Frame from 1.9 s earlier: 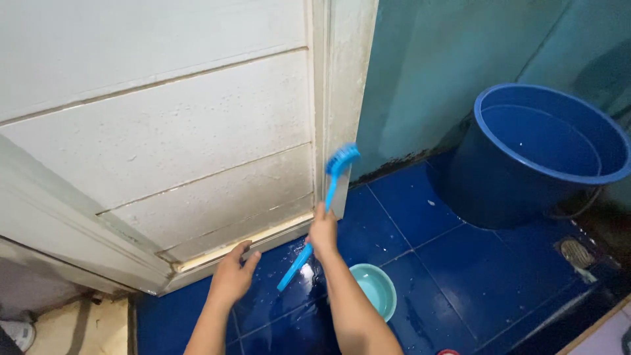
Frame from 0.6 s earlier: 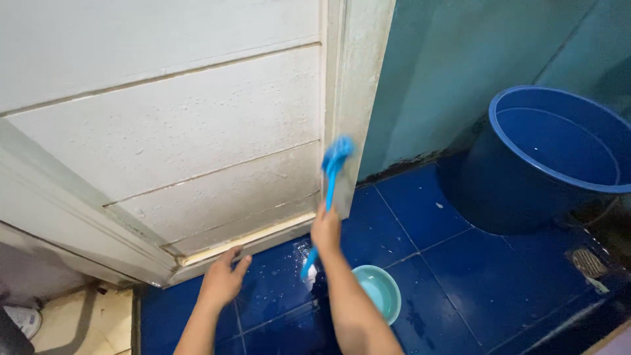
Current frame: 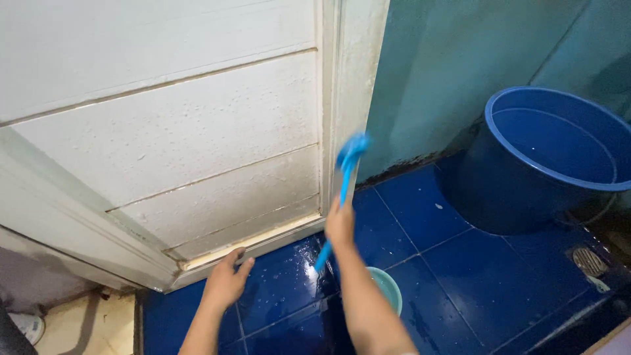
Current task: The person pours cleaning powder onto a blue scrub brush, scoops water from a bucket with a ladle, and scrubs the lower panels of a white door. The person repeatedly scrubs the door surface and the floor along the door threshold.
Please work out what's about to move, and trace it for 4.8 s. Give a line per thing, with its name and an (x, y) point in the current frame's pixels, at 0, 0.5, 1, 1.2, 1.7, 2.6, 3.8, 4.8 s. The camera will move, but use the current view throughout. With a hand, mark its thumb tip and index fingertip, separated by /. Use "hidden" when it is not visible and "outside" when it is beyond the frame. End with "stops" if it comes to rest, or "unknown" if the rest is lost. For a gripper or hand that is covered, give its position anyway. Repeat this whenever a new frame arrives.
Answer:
blue long-handled scrub brush: (343, 197) (341, 155) (295, 205) (287, 205) (279, 243) (277, 232) (322, 215) (312, 222)
left hand: (252, 260)/(246, 251) (262, 261)/(255, 250) (275, 269)/(267, 269) (265, 264)/(251, 266) (269, 272)/(251, 276) (264, 265)/(244, 269) (258, 262)/(255, 265) (253, 267)/(248, 269)
right hand: (338, 196)/(335, 201) (332, 168)/(329, 174) (288, 219)/(279, 221) (284, 221)/(301, 202) (283, 232)/(295, 218) (281, 220)/(296, 205) (318, 222)/(316, 225) (315, 214)/(307, 233)

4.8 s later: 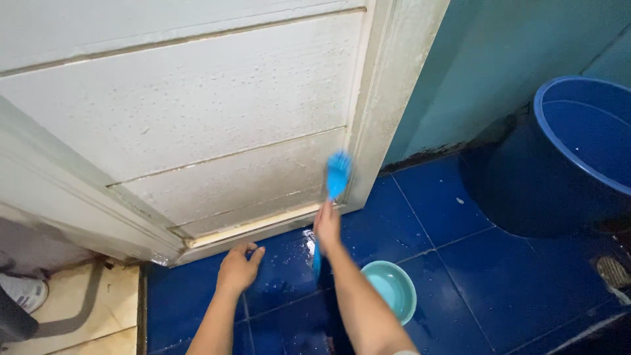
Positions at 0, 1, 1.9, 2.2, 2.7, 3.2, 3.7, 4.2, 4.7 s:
blue long-handled scrub brush: (327, 207) (326, 270) (312, 268) (323, 261) (271, 273) (278, 267) (275, 270) (281, 265) (305, 263)
left hand: (262, 249)/(257, 250) (245, 255)/(241, 256) (233, 266)/(228, 266) (219, 255)/(214, 253) (171, 255)/(150, 247) (204, 247)/(191, 239) (225, 255)/(216, 245) (227, 257)/(221, 246) (231, 258)/(227, 248)
right hand: (330, 199)/(321, 218) (315, 254)/(320, 251) (310, 247)/(316, 243) (337, 240)/(324, 247) (291, 241)/(280, 251) (297, 237)/(286, 248) (294, 237)/(282, 251) (297, 237)/(289, 248) (319, 232)/(311, 242)

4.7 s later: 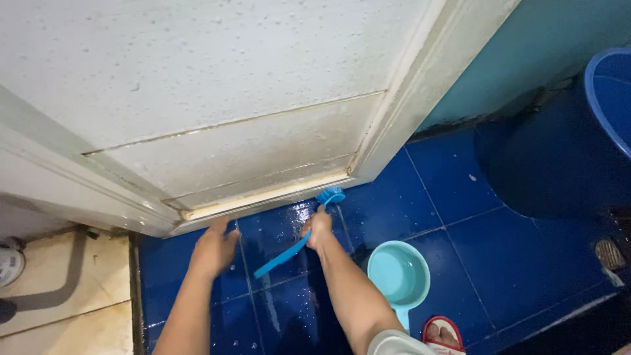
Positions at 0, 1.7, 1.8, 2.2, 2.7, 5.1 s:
blue long-handled scrub brush: (308, 234) (257, 249) (296, 221) (258, 252) (234, 258) (224, 269)
left hand: (236, 232)/(230, 220) (206, 258)/(197, 247) (201, 262)/(192, 250) (200, 254)/(190, 244) (183, 262)/(177, 253) (163, 272)/(156, 262)
right hand: (323, 202)/(314, 212) (273, 219)/(273, 218) (308, 199)/(301, 205) (268, 215)/(260, 226) (242, 231)/(239, 240) (229, 230)/(225, 247)

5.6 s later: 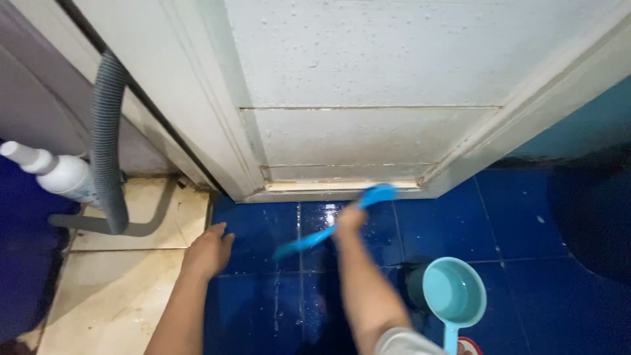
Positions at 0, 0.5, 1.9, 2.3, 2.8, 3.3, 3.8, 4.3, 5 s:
blue long-handled scrub brush: (339, 225) (325, 245) (408, 233) (330, 249) (374, 248) (284, 260) (316, 240) (312, 226) (302, 207)
left hand: (232, 236)/(225, 226) (268, 231)/(263, 219) (215, 230)/(203, 225) (234, 227)/(223, 222) (238, 231)/(226, 225) (232, 231)/(223, 225) (225, 229)/(217, 225) (221, 233)/(211, 228) (220, 238)/(210, 233)
right hand: (354, 206)/(351, 209) (335, 215)/(331, 221) (391, 219)/(398, 229) (328, 237)/(330, 248) (369, 241)/(370, 248) (273, 239)/(274, 255) (310, 243)/(312, 239) (296, 221)/(306, 223) (288, 208)/(304, 213)

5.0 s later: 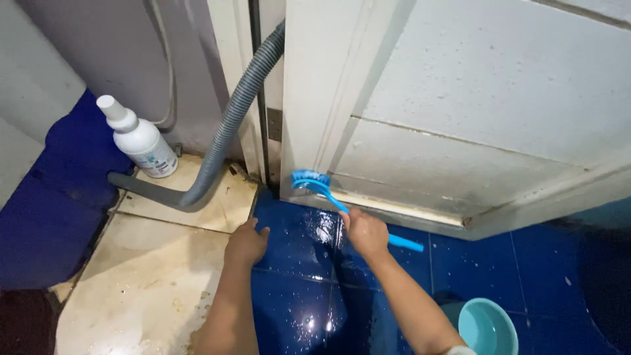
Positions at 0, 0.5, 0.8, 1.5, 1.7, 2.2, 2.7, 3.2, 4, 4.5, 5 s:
blue long-handled scrub brush: (354, 217) (334, 222) (353, 229) (363, 244) (330, 238) (338, 244) (365, 250) (394, 269) (381, 290) (349, 270) (414, 256)
left hand: (267, 228)/(255, 221) (269, 222)/(257, 215) (266, 225)/(254, 217) (267, 223)/(257, 216) (258, 226)/(248, 221) (259, 224)/(250, 220) (265, 221)/(256, 216) (281, 222)/(271, 214) (307, 231)/(297, 220) (290, 235)/(280, 224) (280, 235)/(271, 223)
right hand: (341, 215)/(353, 223) (318, 219)/(329, 224) (335, 223)/(348, 232) (342, 233)/(352, 241) (315, 228)/(325, 237) (325, 229)/(333, 242) (349, 238)/(356, 250) (383, 254)/(388, 268) (382, 268)/(382, 269) (359, 257)/(349, 254) (421, 244)/(412, 252)

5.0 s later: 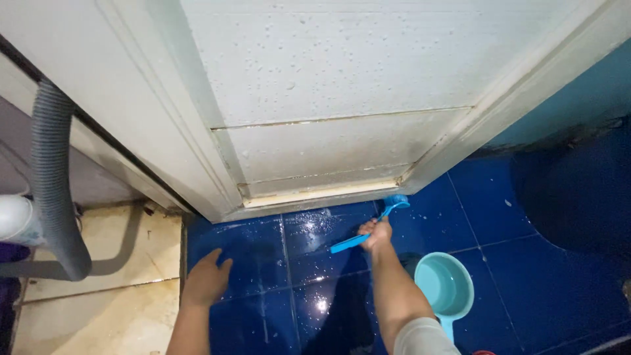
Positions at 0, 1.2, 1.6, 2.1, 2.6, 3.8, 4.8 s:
blue long-handled scrub brush: (376, 227) (394, 231) (373, 236) (286, 259) (296, 243) (292, 236) (267, 256)
left hand: (230, 260)/(219, 251) (275, 242)/(263, 233) (273, 242)/(263, 232) (231, 259)/(220, 252) (180, 267)/(174, 273) (156, 260)/(147, 263) (202, 231)/(193, 233)
right hand: (380, 212)/(373, 224) (401, 210)/(393, 222) (386, 214)/(377, 229) (302, 226)/(293, 246) (307, 222)/(293, 235) (298, 224)/(292, 228) (275, 227)/(260, 249)

